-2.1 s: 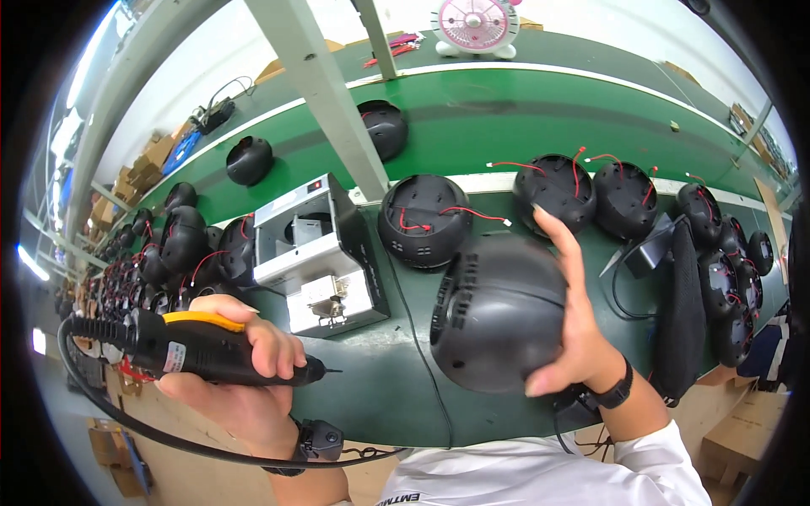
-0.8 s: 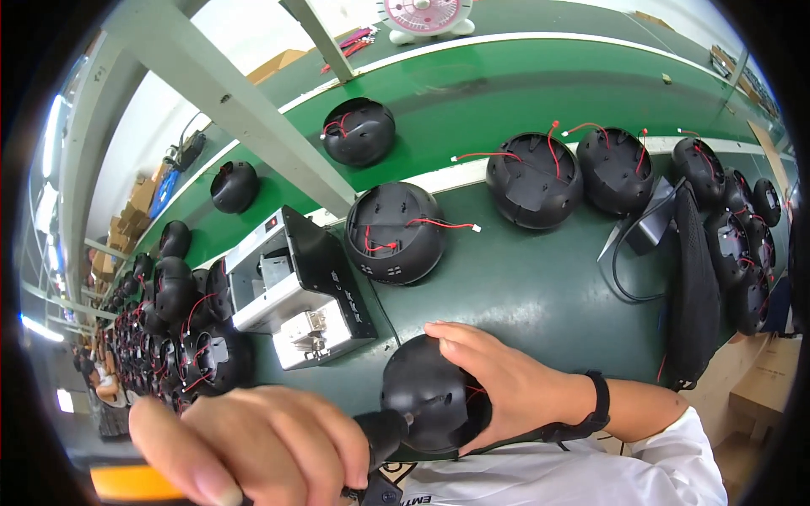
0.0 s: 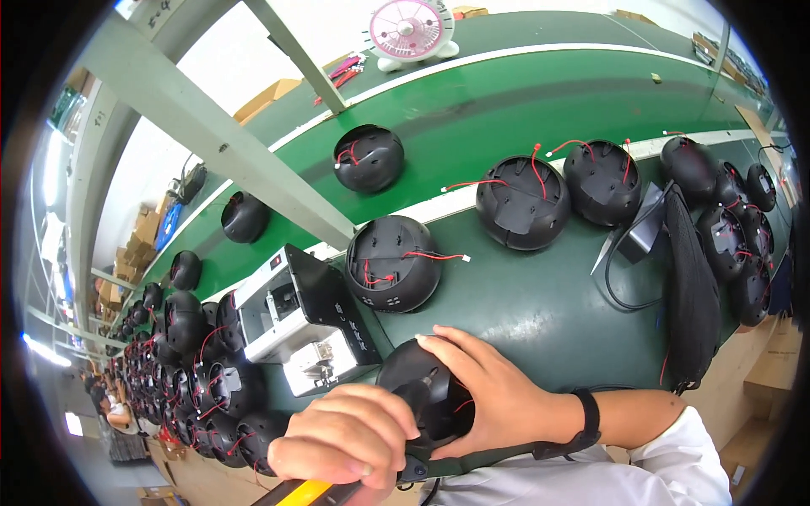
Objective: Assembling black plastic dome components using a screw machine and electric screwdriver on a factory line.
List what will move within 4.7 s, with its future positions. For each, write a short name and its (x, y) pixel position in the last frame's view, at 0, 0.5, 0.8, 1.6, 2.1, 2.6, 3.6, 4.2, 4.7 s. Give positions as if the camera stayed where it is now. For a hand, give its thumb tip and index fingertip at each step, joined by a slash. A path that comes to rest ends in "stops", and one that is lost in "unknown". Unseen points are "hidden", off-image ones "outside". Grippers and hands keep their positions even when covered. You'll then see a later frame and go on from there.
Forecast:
black and yellow electric screwdriver: (335, 481) (184, 459) (202, 361) (221, 361) (264, 353) (176, 354) (186, 380) (221, 327) (164, 389)
black plastic dome: (427, 390) (426, 424) (431, 411) (421, 405) (420, 418) (448, 363) (432, 371) (431, 375) (431, 378)
left hand: outside/(345, 473) outside/(170, 417) (150, 398)/(211, 332) (129, 372)/(266, 317) (201, 343)/(306, 382) (127, 374)/(192, 318) (135, 398)/(195, 343) (147, 319)/(233, 278) (125, 454)/(125, 365)
right hand: (441, 449)/(423, 340) (444, 475)/(423, 364) (446, 459)/(406, 405) (445, 449)/(389, 384) (447, 455)/(393, 388) (483, 411)/(430, 330) (461, 430)/(413, 344) unknown

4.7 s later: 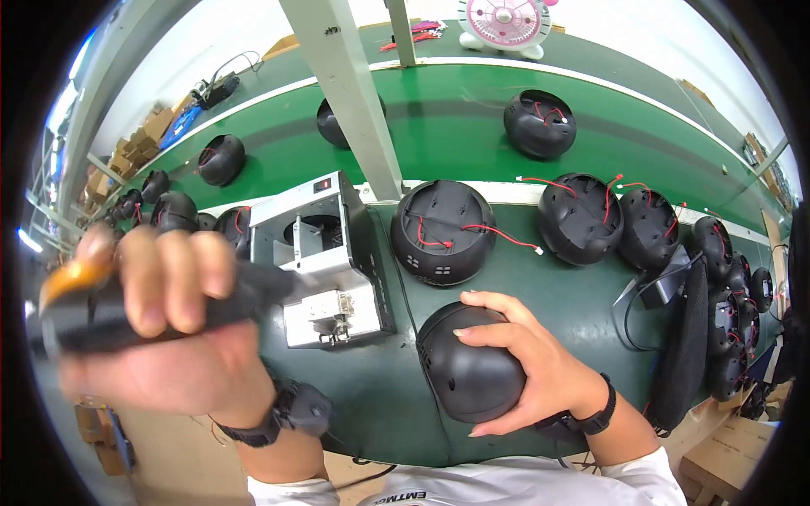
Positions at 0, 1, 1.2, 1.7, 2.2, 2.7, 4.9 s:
black and yellow electric screwdriver: (152, 307) (198, 308) (224, 278) (364, 251) (318, 260) (161, 350) hidden
black plastic dome: (471, 362) (465, 361) (464, 363) (466, 377) (468, 374) (502, 123) (566, 130)
black plastic dome: (539, 124) (539, 124) (539, 124) (539, 124) (539, 124) (539, 124) (723, 234)
left hand: (75, 396)/(104, 258) (102, 284)/(203, 212) (116, 251)/(266, 180) (272, 193)/(391, 253) (215, 228)/(328, 262) (131, 375)/(166, 350) unknown
right hand: (479, 428)/(458, 338) (477, 426)/(455, 335) (477, 428)/(454, 339) (467, 431)/(444, 353) (475, 428)/(443, 348) (491, 159)/(474, 107) (713, 208)/(721, 216)

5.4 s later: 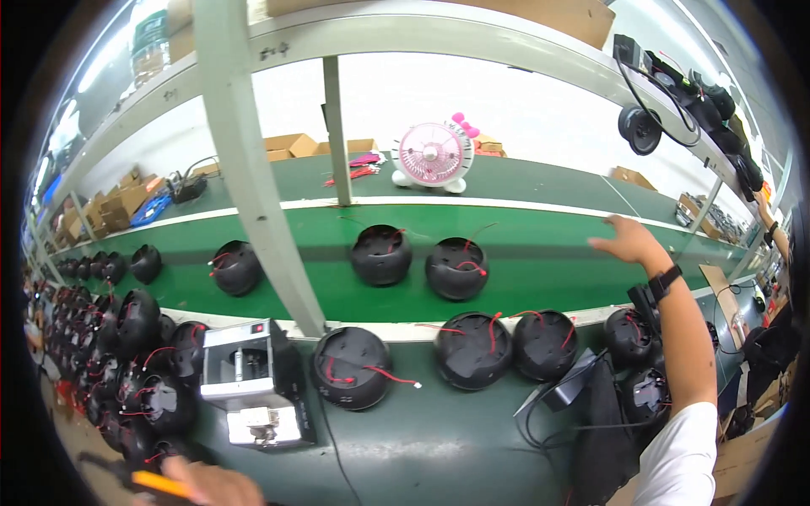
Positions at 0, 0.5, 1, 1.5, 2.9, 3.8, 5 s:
black and yellow electric screwdriver: (158, 487) (287, 466) (297, 467) hidden (624, 25) (176, 386) (203, 466)
black plastic dome: (381, 254) (381, 254) (382, 256) (426, 482) (475, 458) (367, 485) (376, 480)
left hand: outside/(204, 503) (255, 475)/(349, 486) (267, 465)/(347, 474) outside/(198, 459) (649, 1)/(633, 40) (122, 387)/(200, 370) (121, 463)/(201, 451)
right hand: (588, 244)/(604, 222) (371, 257)/(390, 211) (383, 281)/(387, 219) outside/(424, 436) (463, 505)/(477, 406) outside/(379, 438) outside/(388, 440)

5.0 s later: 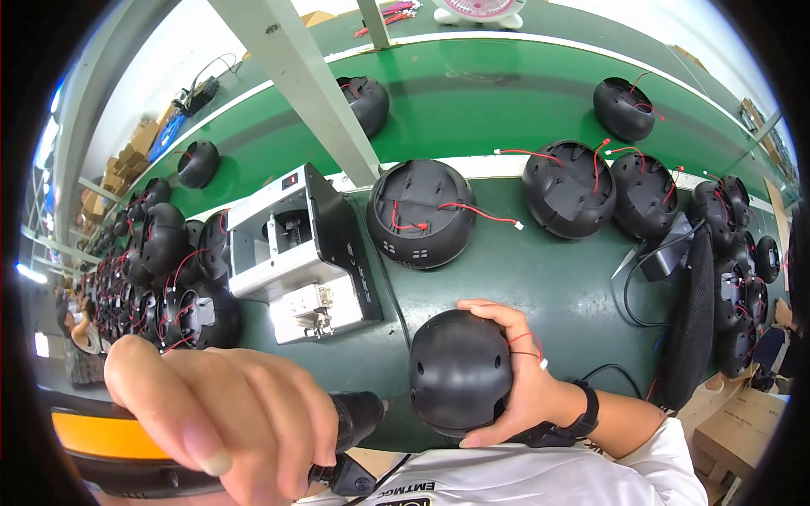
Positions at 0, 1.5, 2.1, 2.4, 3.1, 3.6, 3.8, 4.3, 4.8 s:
black and yellow electric screwdriver: (190, 443) (264, 399) (168, 370) (223, 410) (347, 416) (181, 291) (203, 319) (258, 318) (219, 293)
black plastic dome: (461, 372) (447, 357) (437, 365) (439, 365) (458, 363) (429, 387) (433, 377) (436, 372) (435, 370)
right hand: (463, 441)/(477, 314) (434, 407)/(462, 297) (426, 429)/(453, 311) (415, 429)/(449, 309) (438, 425)/(465, 289) (441, 447)/(420, 349) (451, 438)/(415, 345) (438, 431)/(401, 343) (436, 431)/(401, 333)

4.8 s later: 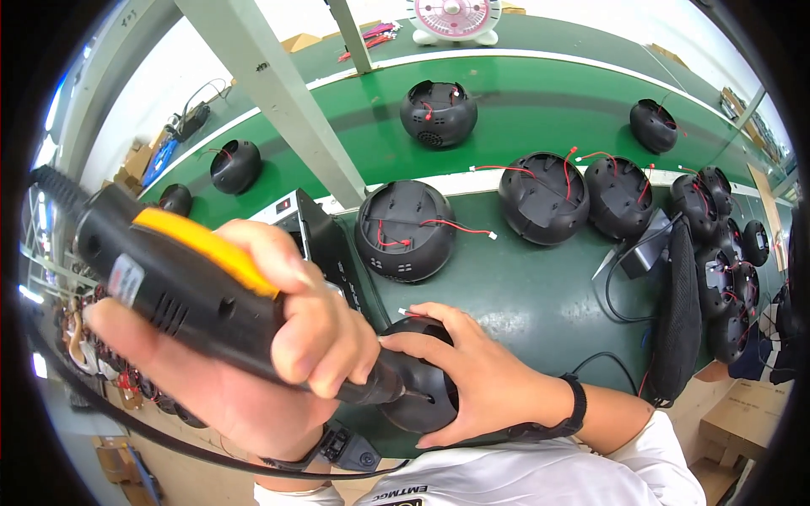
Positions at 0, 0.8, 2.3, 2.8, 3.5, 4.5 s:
black and yellow electric screwdriver: (221, 304) (128, 351) (212, 372) (177, 398) (141, 425) (159, 460)
black plastic dome: (418, 376) (426, 381) (408, 387) (398, 120) (477, 104) (477, 104)
black plastic dome: (438, 114) (438, 114) (438, 114) (438, 114) (463, 72) (463, 405)
left hand: (86, 308)/(264, 265) (76, 398)/(164, 326) (146, 375)/(224, 425) (121, 456)/(145, 459) (117, 458)/(145, 404) unknown
right hand: (428, 438)/(386, 344) (439, 438)/(405, 356) (426, 438)/(374, 384) (400, 154)/(372, 110) (522, 132)/(469, 56) (470, 462)/(463, 348)

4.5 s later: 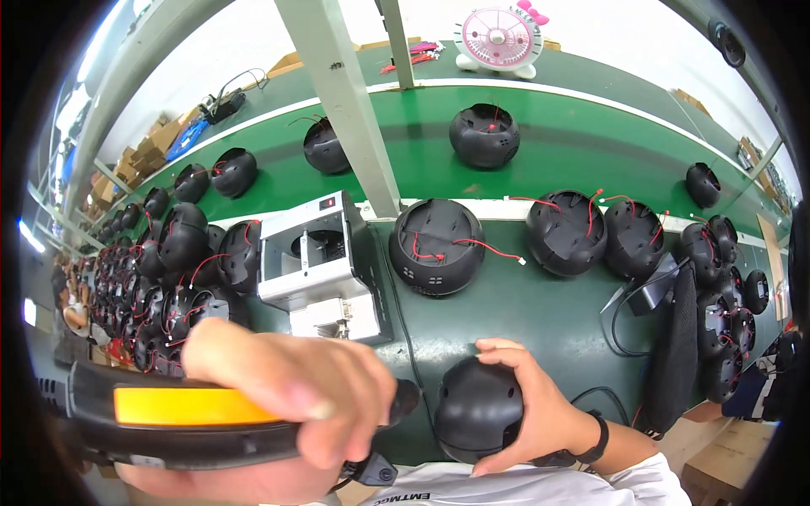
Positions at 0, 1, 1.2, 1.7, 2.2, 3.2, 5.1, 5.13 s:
black and yellow electric screwdriver: (221, 417) (360, 427) (183, 354) (213, 429) (443, 421) (227, 278) (207, 271) (215, 270)
black plastic dome: (481, 409) (482, 391) (463, 391) (442, 400) (448, 390) (449, 379) stops
left hand: (129, 472)/(267, 395) (422, 474)/(430, 435) (127, 424)/(229, 334) (116, 452)/(221, 394) outside/(495, 421) (139, 301)/(250, 246) (138, 297)/(235, 251) (149, 288)/(247, 252)
right hand: (477, 466)/(487, 356) (469, 434)/(490, 339) (457, 433)/(471, 337) (437, 455)/(448, 348) (429, 448)/(448, 343) (448, 434)/(448, 346) (450, 438)/(453, 351) (450, 439)/(453, 352)

